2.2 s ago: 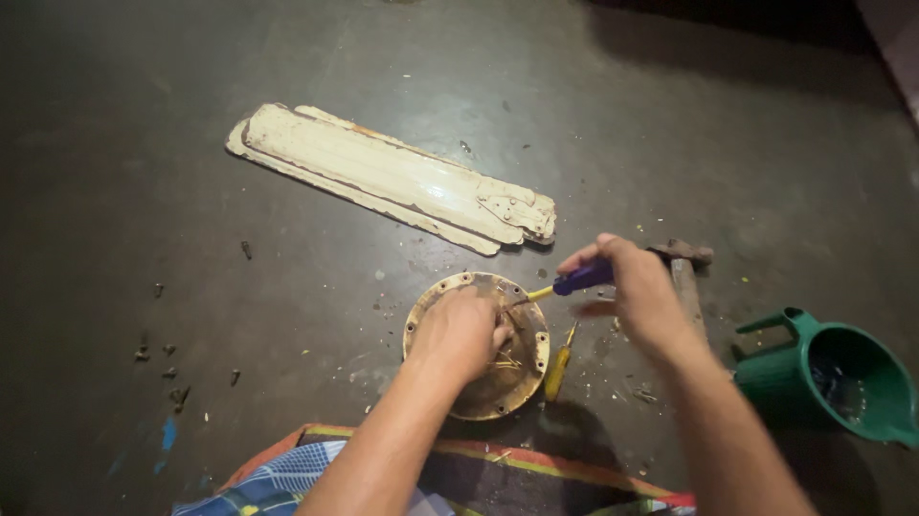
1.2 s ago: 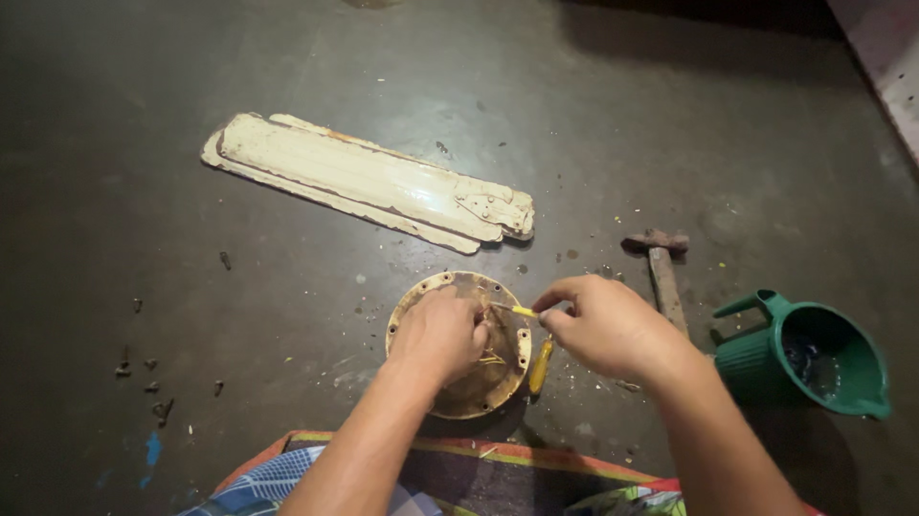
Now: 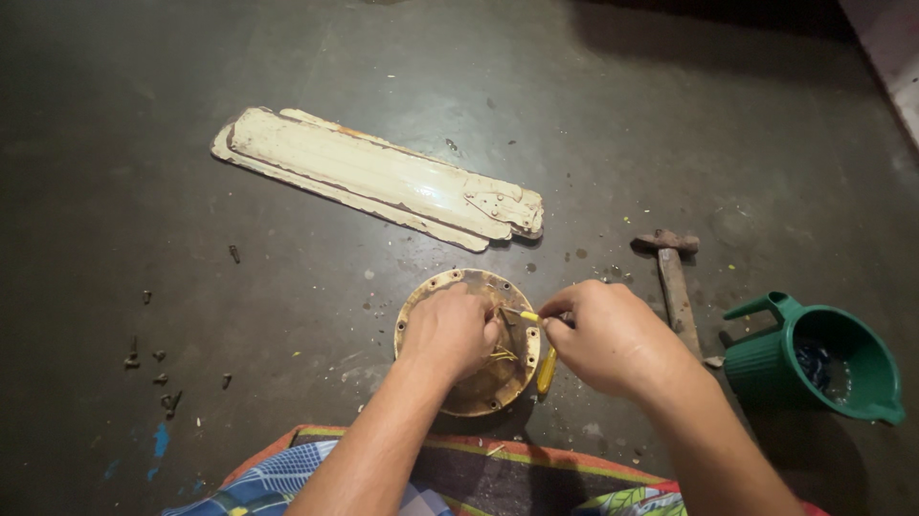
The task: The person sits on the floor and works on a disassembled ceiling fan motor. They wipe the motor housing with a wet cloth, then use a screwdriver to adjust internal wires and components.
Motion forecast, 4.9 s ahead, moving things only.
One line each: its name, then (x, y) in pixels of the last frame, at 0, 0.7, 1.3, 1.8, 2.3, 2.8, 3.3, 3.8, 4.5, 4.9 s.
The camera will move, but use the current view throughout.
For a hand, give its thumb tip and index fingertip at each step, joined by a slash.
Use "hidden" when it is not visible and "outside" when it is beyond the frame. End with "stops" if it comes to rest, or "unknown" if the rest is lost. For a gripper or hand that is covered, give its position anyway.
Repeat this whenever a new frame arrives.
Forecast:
purple-handled screwdriver: (541, 320) (504, 314) (524, 306) (534, 312) (516, 311) (532, 304) (561, 296) (549, 304) (541, 309) (542, 311)
right hand: (549, 324)/(547, 317) (520, 346)/(528, 344) (525, 317)/(527, 314) (541, 324)/(540, 320) (532, 336)/(543, 336) (537, 315)/(535, 308) (557, 308)/(560, 296) (553, 317)/(547, 300) (547, 324)/(540, 311) (548, 327)/(539, 312)

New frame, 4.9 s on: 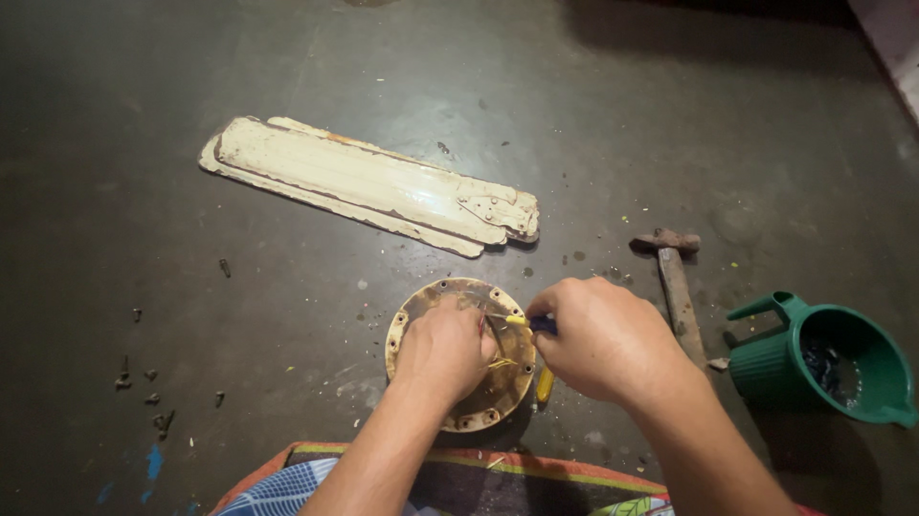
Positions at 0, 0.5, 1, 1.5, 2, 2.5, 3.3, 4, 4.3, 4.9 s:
purple-handled screwdriver: (534, 322) (514, 324) (526, 320) (537, 316) (606, 354) (586, 311) (563, 284) (515, 348) (519, 351) (531, 324)
left hand: (483, 334)/(476, 326) (483, 335)/(480, 325) (474, 336)/(472, 325) (475, 324)/(465, 329) (484, 343)/(467, 341) (477, 347)/(463, 341) (488, 330)/(475, 321) (482, 310)/(473, 313) (482, 315)/(478, 313) (458, 265)/(465, 268)
right hand: (540, 340)/(531, 323) (527, 344)/(536, 341) (490, 358)/(494, 353) (538, 324)/(542, 316) (610, 364)/(628, 347) (593, 312)/(587, 315) (553, 300)/(538, 292) (500, 363)/(507, 356) (503, 371)/(507, 366) (509, 341)/(509, 336)

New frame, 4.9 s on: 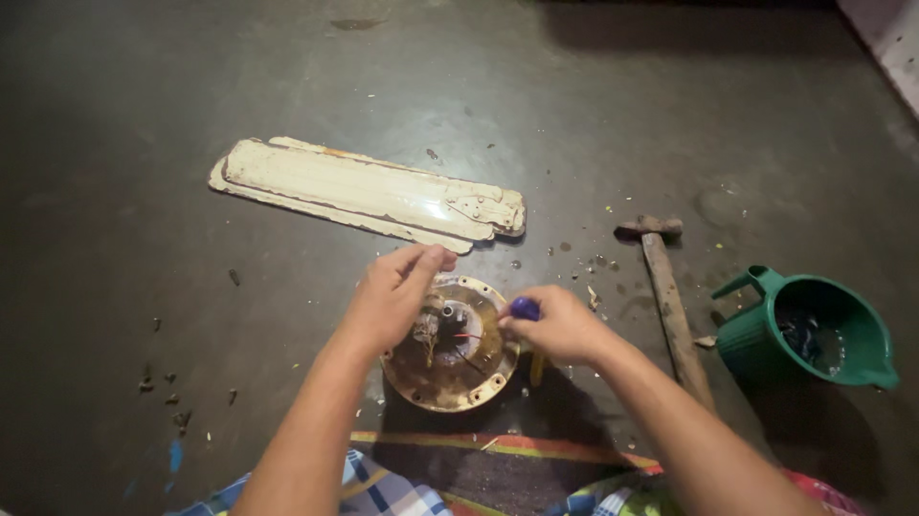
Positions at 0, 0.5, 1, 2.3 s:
purple-handled screwdriver: (523, 311) (564, 304) (541, 328) (519, 314)
left hand: (445, 255)/(454, 259) (473, 348)/(454, 282) (473, 341)/(459, 277) (444, 335)/(423, 306)
right hand: (502, 328)/(504, 324) (552, 237)/(548, 264) (572, 243)/(550, 277) (494, 319)/(506, 304)

